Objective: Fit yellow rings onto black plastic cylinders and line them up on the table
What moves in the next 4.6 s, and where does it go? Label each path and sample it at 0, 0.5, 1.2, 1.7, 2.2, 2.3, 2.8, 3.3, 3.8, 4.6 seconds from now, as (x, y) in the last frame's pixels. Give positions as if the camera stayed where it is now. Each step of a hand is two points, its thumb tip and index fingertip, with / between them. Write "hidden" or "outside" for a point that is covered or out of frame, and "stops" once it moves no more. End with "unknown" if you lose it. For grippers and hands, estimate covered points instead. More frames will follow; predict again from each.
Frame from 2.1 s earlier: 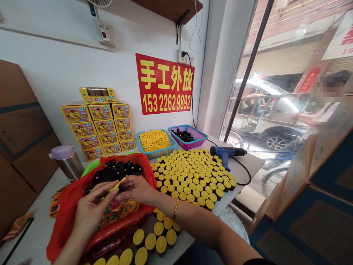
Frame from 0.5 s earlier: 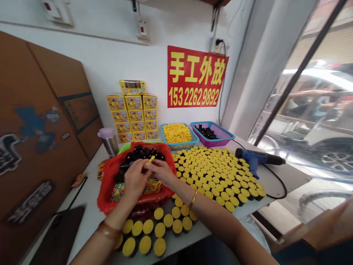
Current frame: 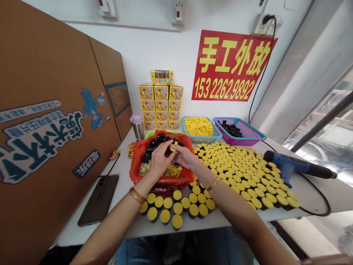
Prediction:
yellow round cap: (173, 148) (173, 150) (175, 149) (173, 152) (175, 149) (175, 149) (174, 150) (170, 151) (180, 142) (176, 151)
left hand: (174, 152)/(174, 142) (175, 152)/(172, 146) (175, 154)/(174, 149) (176, 150)/(176, 153) (172, 151)/(173, 148) (172, 151)/(173, 148) (172, 151)/(172, 147) (169, 146)/(172, 151) (172, 150)/(171, 146) (162, 159)/(155, 159)
right hand: (170, 146)/(170, 150) (171, 147)/(173, 152) (171, 153)/(171, 151) (167, 157)/(167, 152) (172, 153)/(170, 146) (173, 154)/(171, 147) (172, 155)/(171, 147) (167, 155)/(166, 148) (177, 145)/(179, 146) (174, 153)/(175, 153)

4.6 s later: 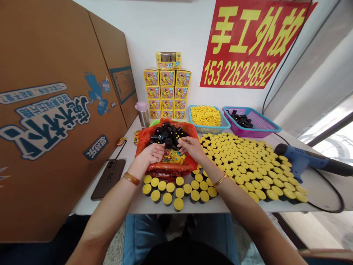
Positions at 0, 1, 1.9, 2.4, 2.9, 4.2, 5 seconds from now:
black plastic cylinder: hidden (170, 144) (154, 143) (157, 145) (154, 141) hidden (157, 139)
yellow round cap: (179, 138) (177, 136) (174, 155) hidden hidden hidden (163, 155)
small pink scoop: hidden hidden hidden (169, 154) (168, 154) (163, 144) (166, 149)
left hand: (165, 146)/(158, 146) (180, 149)/(178, 141) (148, 148)/(156, 145) (159, 144)/(160, 146) (155, 134)/(157, 136) unknown
right hand: (177, 140)/(179, 141) (175, 138)/(179, 140) (175, 161)/(175, 158) (171, 154)/(168, 157) (171, 156)/(168, 156) (164, 141)/(164, 143) (164, 156)/(161, 156)

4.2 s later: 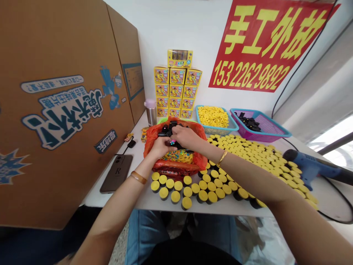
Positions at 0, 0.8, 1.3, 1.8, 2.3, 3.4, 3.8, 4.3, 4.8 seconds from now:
black plastic cylinder: hidden (166, 137) (175, 140) (171, 140) (173, 142) (179, 144) (185, 141) hidden hidden
yellow round cap: hidden (171, 152) (180, 138) (175, 138) (177, 138) (179, 138) (185, 136) hidden hidden
small pink scoop: (173, 142) (175, 147) (176, 150) stops
right hand: (174, 139)/(173, 140) (172, 153)/(168, 153) (180, 136)/(181, 136) (177, 134)/(180, 140) (177, 136)/(173, 140) (178, 133)/(180, 139) (187, 129)/(187, 137) (208, 135)/(208, 142) (205, 144)/(208, 148)

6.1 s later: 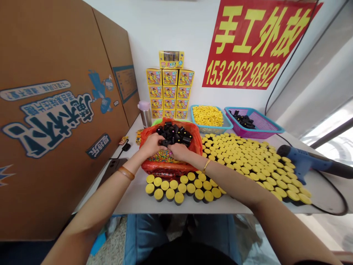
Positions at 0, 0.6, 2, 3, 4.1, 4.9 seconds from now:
black plastic cylinder: (163, 143) (161, 140) (167, 144) (163, 140) (169, 142) (176, 147)
small pink scoop: (170, 152) (174, 153) (176, 140) (172, 155) stops
left hand: (164, 148)/(165, 143) (166, 144)/(165, 134) (178, 150)/(173, 144) (171, 141)/(170, 137) (177, 146)/(176, 139) (184, 148)/(181, 140)
right hand: (170, 153)/(169, 151) (176, 155)/(172, 156) (176, 143)/(172, 142) (179, 162)/(176, 162) (174, 136)/(176, 144) (179, 134)/(180, 149)

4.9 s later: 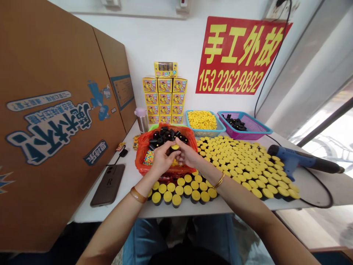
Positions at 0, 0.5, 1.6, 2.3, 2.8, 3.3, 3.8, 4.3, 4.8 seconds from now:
black plastic cylinder: (172, 151) (173, 149) (231, 206) (225, 197) stops
yellow round cap: (175, 146) (173, 144) (231, 201) (227, 193) stops
left hand: (179, 151)/(177, 143) (174, 135)/(174, 143) (212, 167)/(211, 154) (170, 152)/(173, 151) (161, 140)/(162, 139) (155, 135)/(157, 141) (155, 136)/(154, 141) (159, 140)/(157, 139) (159, 140)/(157, 141)
right hand: (174, 138)/(176, 152) (173, 136)/(174, 147) (228, 195)/(238, 214) (229, 186)/(235, 205) (171, 160)/(168, 161) (173, 161)/(170, 162) (172, 158)/(168, 157) (170, 157)/(168, 158) (174, 154)/(172, 156)

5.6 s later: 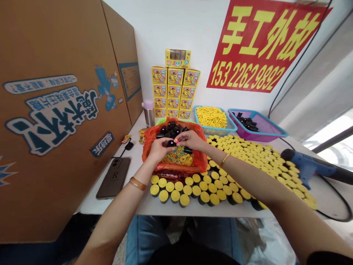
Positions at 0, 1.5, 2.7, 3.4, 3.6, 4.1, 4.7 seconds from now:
black plastic cylinder: (170, 144) (168, 144) (179, 152) (187, 159) (200, 174) (237, 218) (248, 203)
yellow round cap: hidden hidden (183, 149) (189, 155) (191, 159) (238, 212) (251, 200)
small pink scoop: (178, 143) (184, 152) hidden hidden (183, 152) stops
left hand: (176, 148)/(174, 140) (177, 147)/(173, 141) (195, 159)/(189, 144) (197, 162)/(185, 150) (188, 155)/(192, 153) (231, 207)/(234, 196) (201, 176)/(198, 180)
right hand: (176, 145)/(174, 141) (181, 154)/(183, 151) (181, 150)/(183, 153) (186, 153)/(191, 163) (187, 163)/(190, 170) (239, 213)/(233, 218) (249, 200)/(251, 218)

